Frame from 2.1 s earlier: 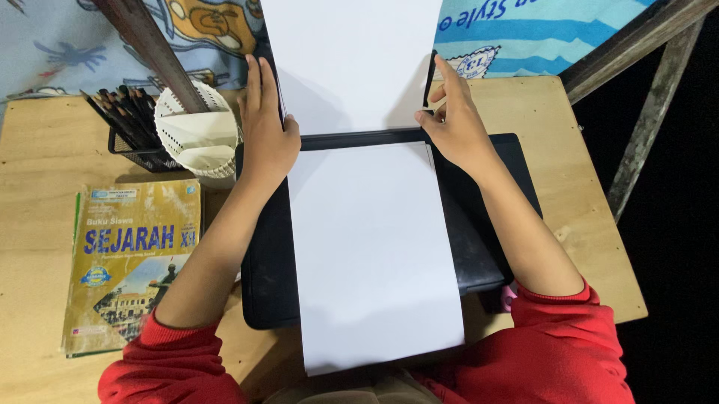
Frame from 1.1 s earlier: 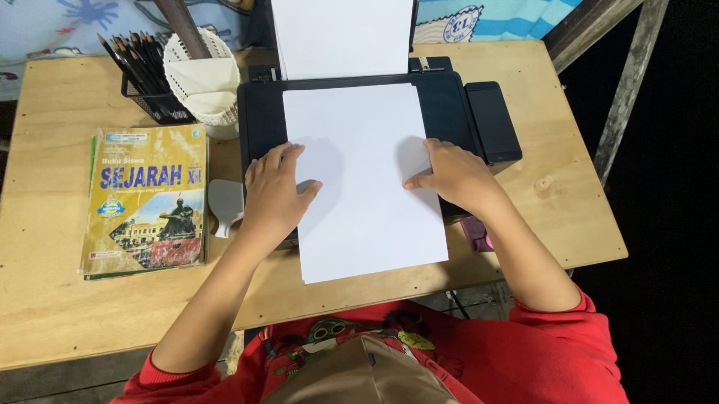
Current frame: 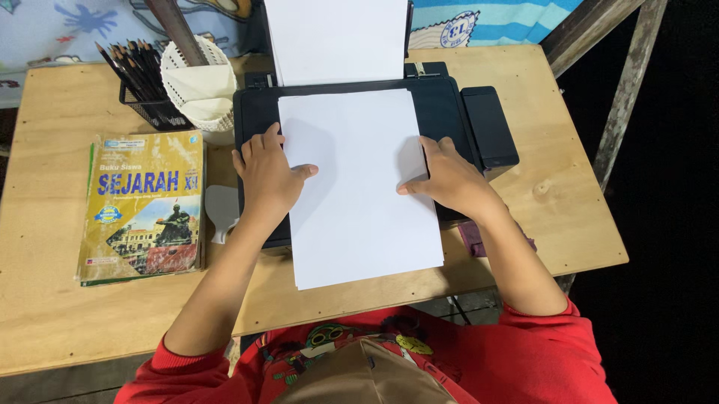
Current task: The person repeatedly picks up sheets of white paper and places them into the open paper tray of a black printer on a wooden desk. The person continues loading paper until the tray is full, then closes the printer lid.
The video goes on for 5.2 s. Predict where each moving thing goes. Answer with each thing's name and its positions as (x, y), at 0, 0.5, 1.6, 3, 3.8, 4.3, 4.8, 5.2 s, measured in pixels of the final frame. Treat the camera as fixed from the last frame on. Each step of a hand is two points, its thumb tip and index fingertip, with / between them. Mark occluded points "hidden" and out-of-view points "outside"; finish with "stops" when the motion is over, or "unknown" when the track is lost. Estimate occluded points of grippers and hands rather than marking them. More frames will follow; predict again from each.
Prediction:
white paper sheet: (359, 185) (363, 179) (333, 90) outside outside outside outside outside
left hand: (315, 170)/(276, 126) (317, 169)/(292, 128) (274, 156)/(255, 120) outside (255, 21)/(253, 7) (270, 44)/(255, 24) (269, 62)/(252, 36) (269, 58)/(254, 34)
right hand: (400, 195)/(427, 141) (400, 194)/(417, 144) (437, 125)/(438, 132) outside outside (419, 8)/outside (414, 31)/(422, 24) (416, 32)/(427, 11)

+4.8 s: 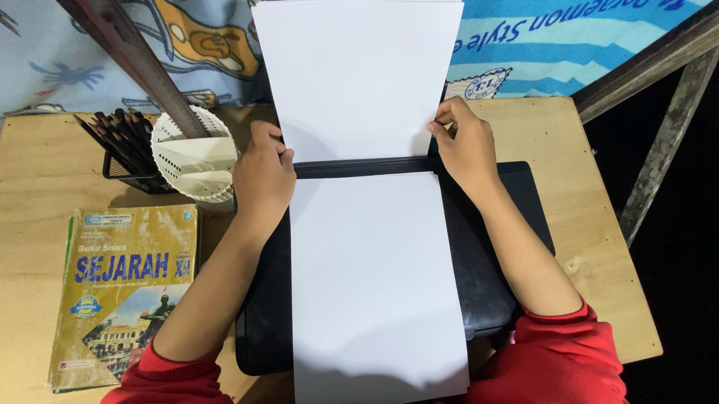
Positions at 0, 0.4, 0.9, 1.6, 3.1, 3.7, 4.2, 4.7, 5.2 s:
white paper sheet: (358, 81) (358, 80) (358, 82) (354, 133) (354, 133) (354, 133) (354, 133) hidden hidden
white paper sheet: (375, 284) (375, 284) (375, 284) (375, 284) (367, 257) (366, 260) (345, 238) (340, 155) (344, 48)
left hand: (288, 153)/(274, 132) (289, 150)/(276, 132) (298, 152)/(263, 98) (285, 176)/(269, 132) (325, 243)/(278, 187) (320, 254)/(283, 200) (289, 268)/(266, 214) (272, 219)/(224, 159) (251, 130)/(201, 59)
right hand: (430, 125)/(438, 120) (432, 125)/(443, 108) (428, 126)/(442, 81) (423, 155)/(423, 130) (397, 257)/(428, 209) (396, 258)/(426, 208) (412, 244)/(438, 200) (438, 198)/(441, 186) (458, 119)/(465, 112)

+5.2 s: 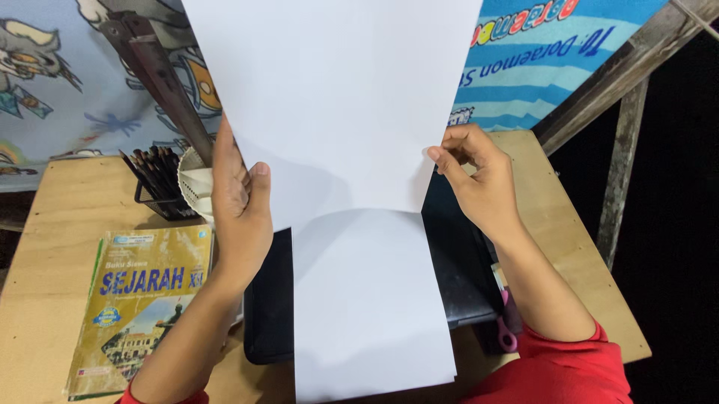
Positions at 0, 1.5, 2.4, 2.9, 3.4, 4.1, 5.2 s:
white paper sheet: (337, 101) (344, 108) (348, 109) (346, 109) (348, 111) (347, 112) (349, 131)
left hand: (265, 163)/(228, 111) (275, 147)/(264, 117) (284, 162)/(269, 116) (287, 170)/(267, 130) (286, 167)/(267, 136) (287, 165)/(273, 148) (298, 216)/(282, 189)
right hand: (431, 150)/(436, 144) (411, 137)/(414, 139) (413, 157)/(418, 158) (412, 151)/(419, 153) (414, 149)/(422, 145) (409, 154)/(418, 159) (420, 232)/(436, 216)

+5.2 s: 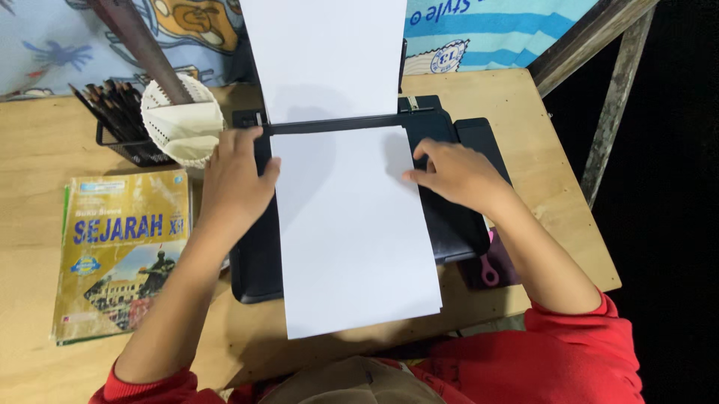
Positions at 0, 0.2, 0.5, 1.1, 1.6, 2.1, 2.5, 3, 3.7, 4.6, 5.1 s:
white paper sheet: (354, 227) (354, 227) (354, 227) (354, 227) (354, 227) (354, 218) (364, 219) (367, 212) (366, 117) outside outside
left hand: (275, 162)/(256, 132) (291, 212)/(267, 182) (307, 242)/(286, 218) (335, 261)/(288, 217) (336, 263)/(297, 219) (335, 261)/(302, 219) (334, 259)/(304, 217) (336, 256)/(299, 212) (292, 195)/(255, 140) (249, 60)/(236, 43) (246, 58)/(248, 48)
right hand: (405, 177)/(422, 161) (409, 220)/(432, 180) (412, 254)/(424, 193) (405, 253)/(411, 201) (392, 225)/(422, 156) (389, 216)/(417, 153) (400, 200)/(415, 147) (407, 194)/(422, 143) (436, 117)/(468, 47) outside (415, 8)/outside

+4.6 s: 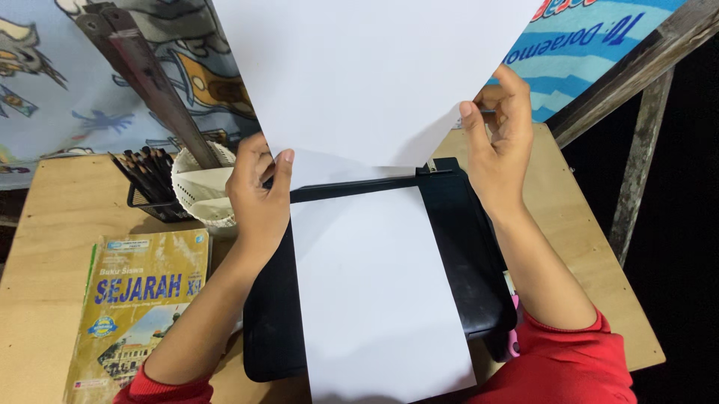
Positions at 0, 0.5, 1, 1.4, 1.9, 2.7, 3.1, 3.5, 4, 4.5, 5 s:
white paper sheet: (365, 81) (361, 91) (362, 101) (363, 107) (366, 110) (367, 108) (366, 109) (364, 116) (362, 115) (348, 134) (348, 134)
left hand: (290, 153)/(281, 139) (286, 143)/(288, 135) (283, 141)/(284, 138) (287, 145)/(289, 142) (300, 158)/(292, 146) (302, 171)/(289, 152) (302, 172)/(287, 150) (288, 115)/(265, 88) (310, 120)/(282, 86) (298, 229)/(274, 189) (318, 293)/(296, 268)
right hand: (461, 103)/(485, 72) (440, 106)/(440, 99) (432, 118)/(436, 118) (428, 130)/(434, 129) (427, 148)/(435, 147) (433, 144)/(438, 145) (430, 147)/(437, 150) (425, 143)/(467, 97) (415, 151)/(440, 105) (420, 189)/(425, 155) (417, 289)/(432, 229)

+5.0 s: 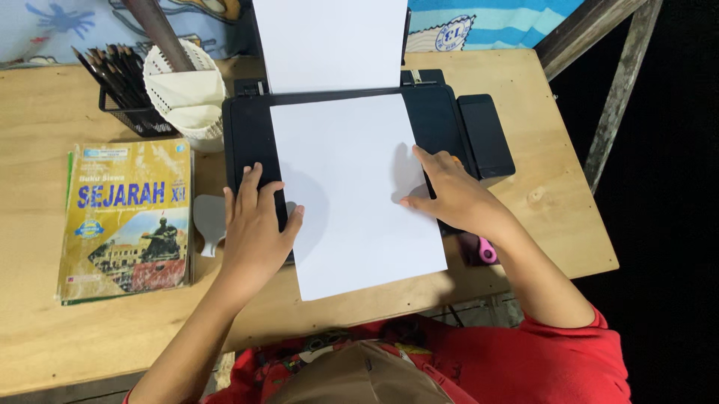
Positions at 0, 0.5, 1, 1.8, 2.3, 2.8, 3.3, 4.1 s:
white paper sheet: (356, 193) (347, 184) (352, 179) (333, 109) (318, 10) outside outside outside
left hand: (300, 210)/(278, 186) (321, 222)/(277, 181) (322, 219)/(281, 172) (279, 191)/(269, 159) (237, 90)/(231, 66) outside (247, 24)/(251, 25) (256, 47)/(247, 31)
right hand: (402, 204)/(419, 144) (400, 182)/(424, 137) (399, 171)/(403, 136) (415, 130)/(425, 95) (421, 44)/(424, 27) outside outside (396, 31)/(401, 31)

